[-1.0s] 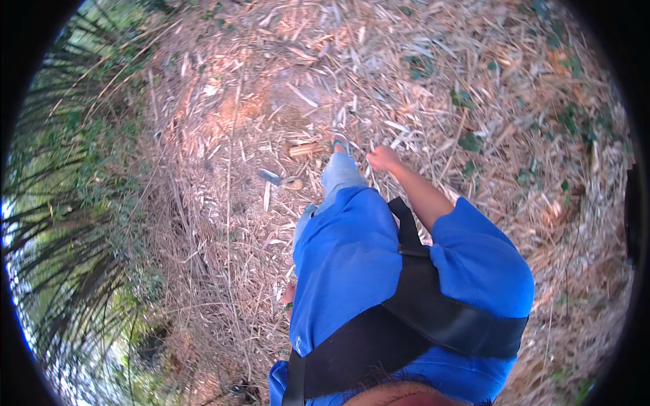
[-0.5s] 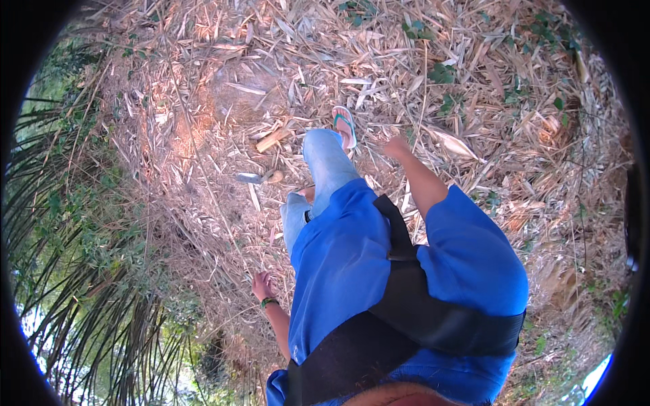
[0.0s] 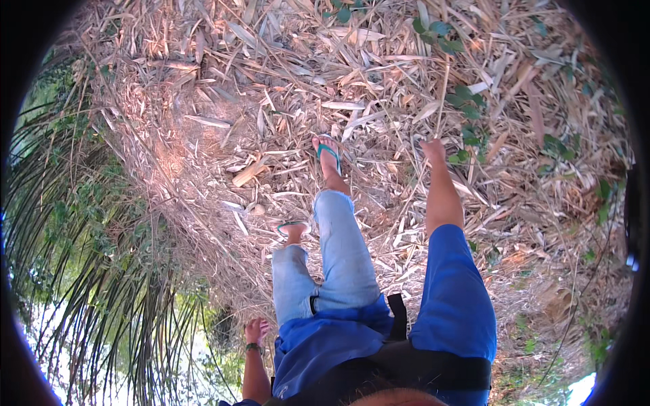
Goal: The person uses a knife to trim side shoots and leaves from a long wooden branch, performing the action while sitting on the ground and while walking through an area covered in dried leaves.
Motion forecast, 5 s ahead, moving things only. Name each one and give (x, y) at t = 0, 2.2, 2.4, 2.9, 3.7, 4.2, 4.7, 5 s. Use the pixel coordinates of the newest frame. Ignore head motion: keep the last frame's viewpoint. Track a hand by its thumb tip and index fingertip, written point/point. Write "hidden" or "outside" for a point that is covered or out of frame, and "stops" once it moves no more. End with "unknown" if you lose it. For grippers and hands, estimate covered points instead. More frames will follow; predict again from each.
machete knife with wooden handle: (242, 208) (242, 208) (242, 208) (240, 209) (225, 275) (248, 219) (253, 220) (250, 227)
long thin tan bamboo branch: (441, 107) outside (227, 403) (257, 306) (284, 312) (280, 319) (285, 309) (294, 310)
left hand: (259, 316)/(263, 318) outside outside (307, 352)/(303, 345) (322, 330)/(318, 323) (303, 319)/(303, 313) (327, 316)/(319, 313) (341, 332)/(334, 326)
right hand: (420, 140)/(433, 141) (238, 396)/(236, 393) (248, 311)/(247, 305) (258, 218)/(251, 209) (237, 275)/(237, 271) (258, 225)/(258, 220) (262, 224)/(264, 220) (262, 231)/(263, 227)

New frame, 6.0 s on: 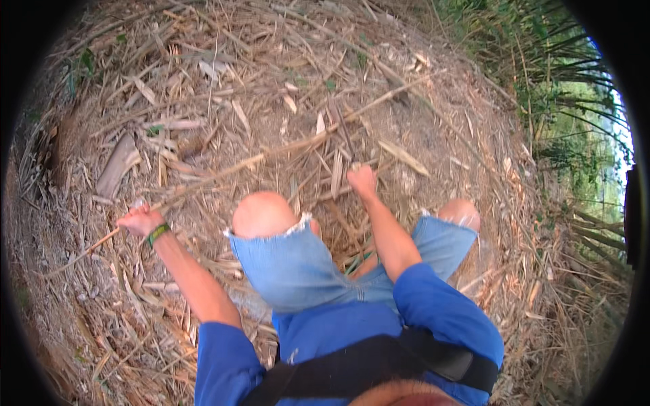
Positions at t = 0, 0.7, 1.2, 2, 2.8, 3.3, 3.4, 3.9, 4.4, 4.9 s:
machete knife with wooden handle: (348, 144) (492, 46) (359, 157) (353, 151) (368, 145) (372, 150) (358, 143) (400, 79) (367, 145) (367, 148)
long thin tan bamboo branch: (229, 170) (198, 145) (211, 160) (181, 154) (179, 166) (178, 161) (161, 181) (176, 172) (223, 135) (250, 173)
left hand: (115, 225)/(132, 219) (69, 224)/(92, 206) (83, 206)/(103, 185) (72, 195)/(103, 181) (83, 208)/(113, 197) (78, 205)/(109, 193) (68, 234)/(96, 220) (76, 262)/(94, 242) (183, 162)/(197, 154) (208, 230)/(222, 228)
right hand: (351, 174)/(357, 176) (471, 22)/(473, 25) (356, 184)/(361, 184) (358, 180)/(364, 173) (364, 165)/(365, 170) (374, 175)/(377, 180) (355, 164)/(356, 171) (380, 115)/(383, 118) (360, 172)/(361, 174) (363, 173)/(365, 175)

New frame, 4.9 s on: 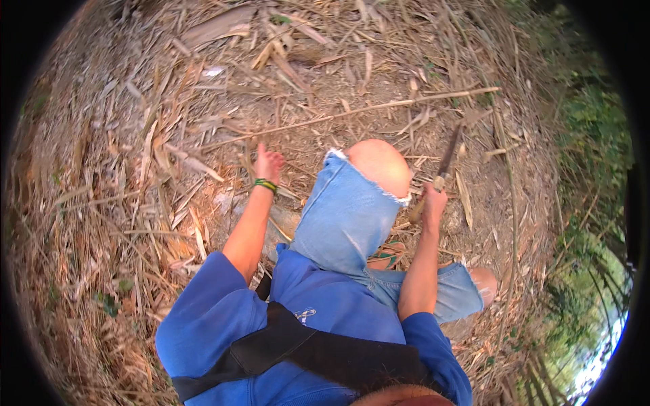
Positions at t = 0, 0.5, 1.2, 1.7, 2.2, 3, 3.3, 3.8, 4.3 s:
machete knife with wooden handle: (445, 164) (449, 146) (416, 146) (552, 134) (503, 110) (434, 175) (434, 175) (434, 175) (424, 171)
long thin tan bamboo branch: (330, 118) (333, 85) (278, 57) (273, 38) (276, 31) (238, 57) (285, 59) (378, 61) (302, 23)
short cut bamboo stick: (501, 151) (501, 151) (501, 151) (501, 151) (501, 151) (508, 146) (511, 154) (406, 32) outside
left hand: (260, 142)/(272, 149) (248, 67)/(268, 80) (300, 45)/(310, 67) (307, 36)/(316, 62) (295, 22)/(307, 47) (230, 40)/(238, 33) (288, 62)/(294, 56) (376, 50)/(384, 52) (321, 23)/(312, 15)
right hand: (427, 182)/(427, 185) (429, 168)/(433, 172) (398, 174)/(400, 173) (464, 135)/(469, 132) (468, 135)/(468, 141) (487, 140)/(481, 141) (489, 147)/(489, 147) (383, 141)/(391, 122) (402, 194)/(419, 195)

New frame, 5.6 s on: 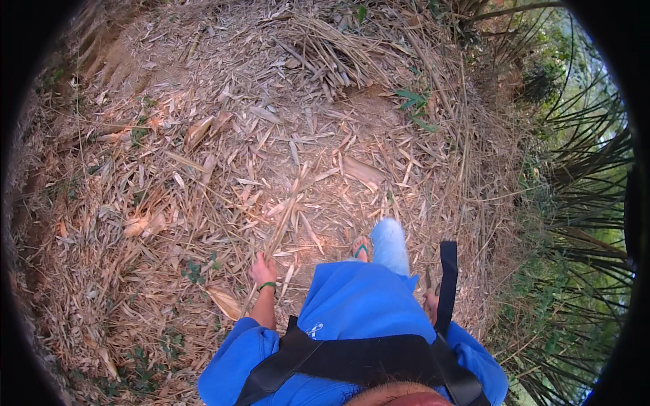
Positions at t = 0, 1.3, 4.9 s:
machete knife with wooden handle: (429, 281) (362, 130) (379, 403)
long thin tan bamboo branch: (276, 235) (295, 23) hidden
short cut bamboo stick: (284, 218) (289, 10) hidden
left hand: (271, 260)/(262, 251) (295, 23)/(299, 23) outside
right hand: (425, 294)/(423, 298) (347, 135)/(345, 144) (374, 391)/(372, 391)

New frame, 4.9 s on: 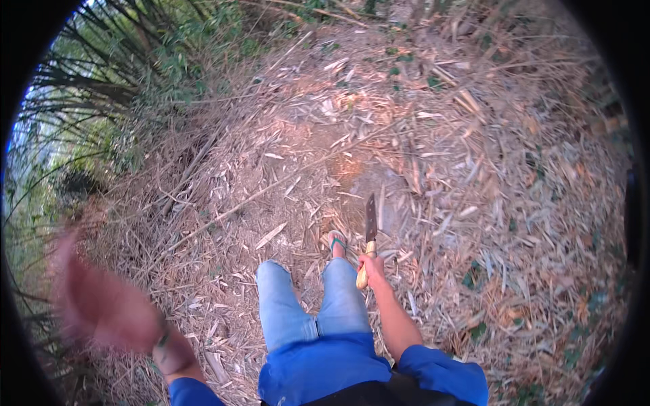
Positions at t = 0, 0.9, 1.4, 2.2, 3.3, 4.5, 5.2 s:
machete knife with wooden handle: (371, 233) (331, 152) (392, 138) hidden (369, 114) (348, 139) (365, 117)
left hand: (100, 314)/(70, 282) (278, 213)/(277, 208) (282, 213)/(281, 209) (277, 224)/(275, 219) (274, 220)/(272, 215) stops
right hand: (360, 254)/(361, 258) (328, 169)/(330, 168) (389, 133)/(389, 128) unknown

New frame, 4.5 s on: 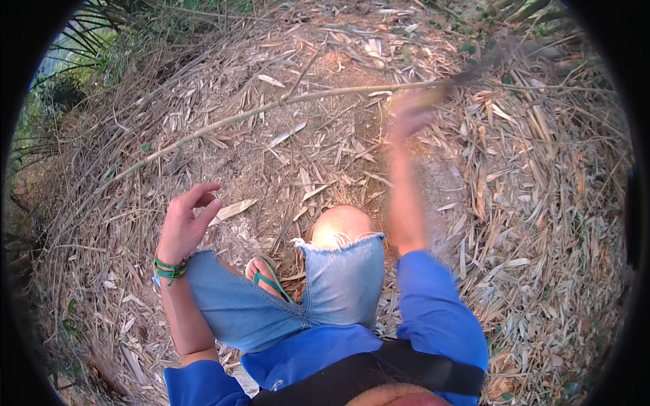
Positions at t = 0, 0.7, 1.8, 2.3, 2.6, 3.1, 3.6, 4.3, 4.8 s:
machete knife with wooden handle: (462, 79) (582, 55) (428, 91) (405, 82) (342, 105) (559, 41) (333, 113) (439, 182) (438, 190)
long greenish bamboo branch with side shoots: (317, 94) (317, 94) (317, 94) (317, 94) (317, 94) (317, 94) (317, 94) (317, 94) (432, 69)
left hand: (219, 201)/(218, 187) (217, 199)/(216, 186) (227, 179)/(226, 168) (226, 204)/(224, 188) (210, 223)/(207, 209) (211, 216)/(210, 200) (211, 218)/(207, 204) (304, 161)/(305, 148) (406, 79)/(399, 59)
right hand: (419, 95)/(424, 96) (545, 40)/(544, 38) (412, 122)/(417, 122) (397, 85)/(406, 81) (334, 136)/(336, 137) (518, 27)/(517, 25) (334, 148)/(337, 148) (428, 203)/(442, 206) (423, 211)/(438, 215)

